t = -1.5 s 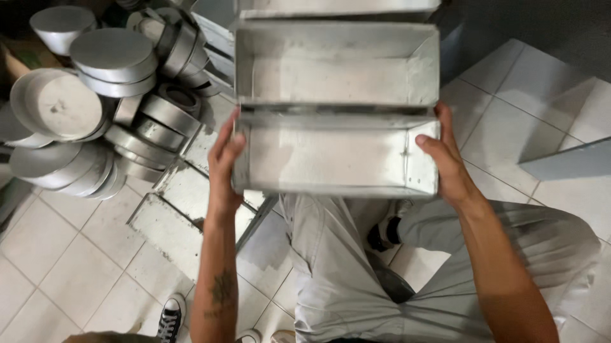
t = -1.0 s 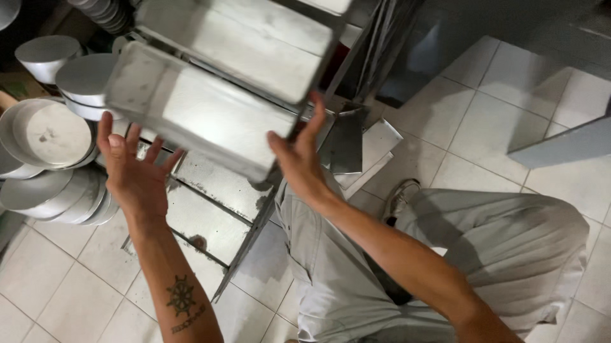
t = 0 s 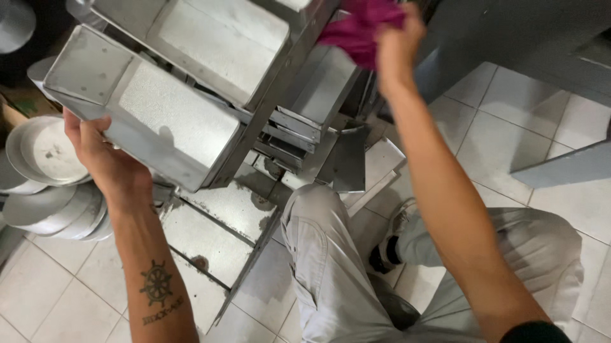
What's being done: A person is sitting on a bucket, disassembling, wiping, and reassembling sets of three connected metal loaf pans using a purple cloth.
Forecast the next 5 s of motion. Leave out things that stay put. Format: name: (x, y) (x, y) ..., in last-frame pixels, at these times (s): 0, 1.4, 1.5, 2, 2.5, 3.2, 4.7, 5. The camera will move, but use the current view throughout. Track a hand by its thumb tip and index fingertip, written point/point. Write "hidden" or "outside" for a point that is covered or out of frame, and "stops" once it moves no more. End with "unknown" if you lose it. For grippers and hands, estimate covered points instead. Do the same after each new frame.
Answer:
triple metal loaf pan set: (205, 46) (303, 112) stops
purple cloth: (361, 29) (351, 113) (354, 106) (284, 252) (290, 242) (356, 260) (359, 216) (313, 248)
metal loaf pan lid: (234, 205) (234, 205) (234, 205) (234, 205) (228, 196) (282, 226) (356, 155) (343, 165)
right hand: (375, 35)/(373, 17) (353, 81)/(371, 72) (360, 79)/(376, 68) (268, 244)/(278, 221) (270, 221)/(281, 228) (328, 246)/(338, 233) (365, 193)/(368, 196) (302, 232)/(302, 231)

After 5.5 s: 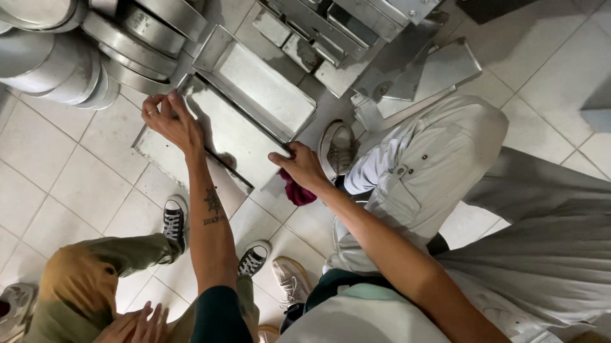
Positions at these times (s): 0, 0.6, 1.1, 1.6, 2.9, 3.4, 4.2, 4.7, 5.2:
purple cloth: (299, 189) (332, 205) (340, 215) (336, 206) (418, 218) (405, 143) (262, 184) (312, 197) (357, 209)
metal loaf pan lid: (234, 133) (263, 163) (273, 170) (273, 172) (361, 173) (421, 82) (394, 64) stops
metal loaf pan lid: (177, 164) (177, 164) (177, 164) (177, 164) (177, 164) (177, 164) (211, 173) (233, 195) (295, 225)
left hand: (174, 97)/(179, 101) (169, 102)/(184, 100) (186, 108)/(190, 101) (195, 91)/(183, 80) (183, 83)/(187, 83) (190, 78)/(189, 78) (165, 138)/(159, 132) (172, 148)/(171, 142) (158, 155)/(156, 141)
right hand: (272, 161)/(284, 161) (304, 186)/(316, 195) (313, 196)/(327, 204) (310, 193)/(319, 196) (396, 195)/(417, 204) (418, 114)/(425, 123) (243, 196)/(259, 185) (261, 207)/(258, 206) (328, 229)/(325, 229)

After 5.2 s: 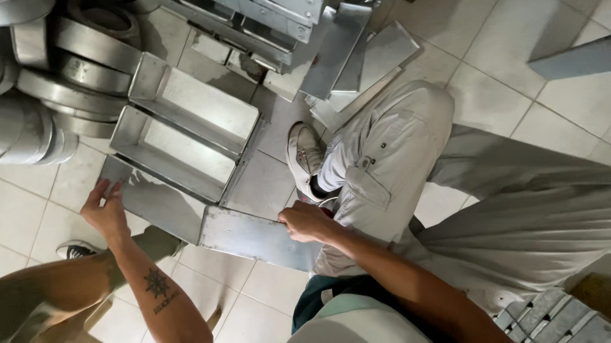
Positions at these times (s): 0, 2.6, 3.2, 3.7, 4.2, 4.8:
purple cloth: (323, 208) (424, 9) (279, 141) (287, 167) outside outside
triple metal loaf pan set: (175, 154) outside stops
triple metal loaf pan set: hidden (182, 177) (187, 156) (151, 196) (289, 232) (560, 160)
metal loaf pan lid: hidden (208, 128) (203, 113) (188, 134) (411, 180) outside
metal loaf pan lid: hidden (186, 179) (188, 156) (151, 196) (289, 231) (558, 160)
metal loaf pan lid: hidden (143, 212) (162, 194) (97, 264) (156, 323) (544, 222)
left hand: (115, 197)/(110, 183) (145, 68)/(116, 30) (160, 203)/(163, 209) (110, 278)/(117, 279) (188, 286)/(184, 273) (384, 202)/(362, 152)
right hand: (299, 234)/(294, 235) outside/(430, 2) (243, 138)/(246, 118) (265, 188)/(267, 165) outside/(566, 284) outside

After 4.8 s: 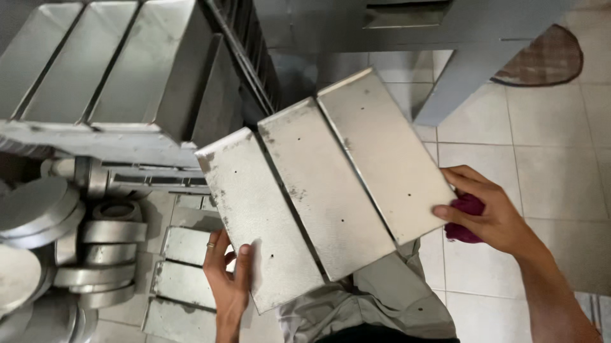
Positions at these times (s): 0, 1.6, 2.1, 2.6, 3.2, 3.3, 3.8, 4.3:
purple cloth: (465, 218) hidden hidden hidden (404, 144) (354, 123) (341, 128) (356, 114)
triple metal loaf pan set: (325, 189) (310, 190) (309, 192) (304, 193) (311, 190) (309, 190) (314, 198) (312, 186)
metal loaf pan lid: (387, 155) hidden (411, 141) hidden hidden hidden hidden hidden
metal loaf pan lid: (325, 189) (311, 192) (309, 199) (303, 203) (314, 194) (312, 192) (327, 242) (342, 271)
metal loaf pan lid: (260, 221) (241, 197) (238, 203) (230, 198) (244, 216) (242, 216) (242, 213) (242, 206)
left hand: (244, 249)/(241, 227) (323, 115)/(328, 99) (320, 121)/(322, 104) (314, 120)/(315, 105) (280, 136)/(276, 122) (282, 137)/(276, 121) (311, 171)/(303, 175) (315, 206)/(314, 184)

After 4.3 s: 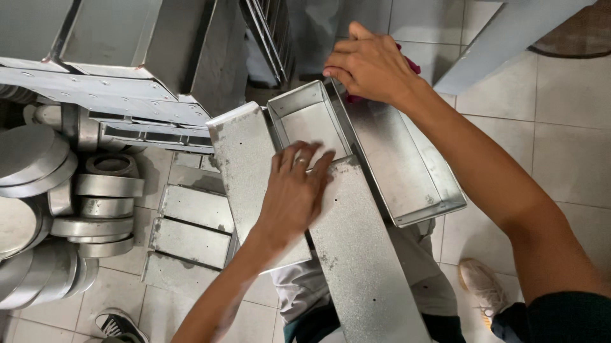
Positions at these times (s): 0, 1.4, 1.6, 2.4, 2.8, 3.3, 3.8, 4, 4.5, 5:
purple cloth: (387, 76) (419, 28) outside (554, 36) (524, 40) (495, 40) (471, 41) (478, 39) (475, 48) (517, 71)
triple metal loaf pan set: (329, 157) (355, 100) (398, 80) (457, 103) (441, 103) (425, 105) (414, 112) (416, 108) (423, 115) (447, 105)
metal loaf pan lid: (365, 257) hidden (243, 308) (306, 118) stops
metal loaf pan lid: (253, 176) (287, 83) (322, 63) (379, 77) (364, 81) (353, 86) (338, 109) (343, 96) (346, 117) hidden
right hand: (326, 75)/(333, 74) (420, 37)/(421, 32) (482, 12)/(490, 5) (547, 43)/(549, 30) (523, 45)/(536, 53) (495, 44)/(495, 33) (475, 42)/(471, 38) (484, 43)/(477, 40) (488, 55)/(478, 52) (523, 77)/(511, 61)

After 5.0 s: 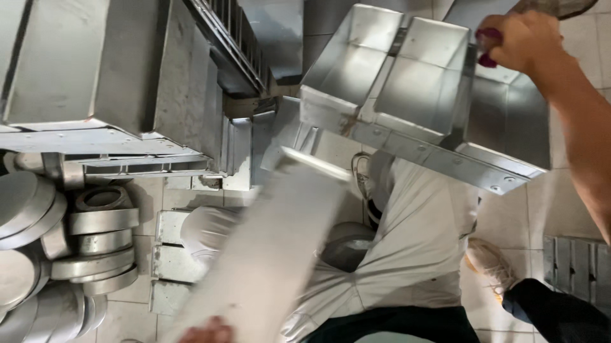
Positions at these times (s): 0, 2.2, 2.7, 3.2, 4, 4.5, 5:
purple cloth: (489, 46) hidden hidden (101, 256) (254, 243) (293, 242) (315, 225)
triple metal loaf pan set: (423, 91) outside (59, 78) (41, 171) hidden hidden hidden
metal loaf pan lid: (170, 227) (170, 227) (170, 227) (170, 227) (210, 225) (248, 232) (273, 185)

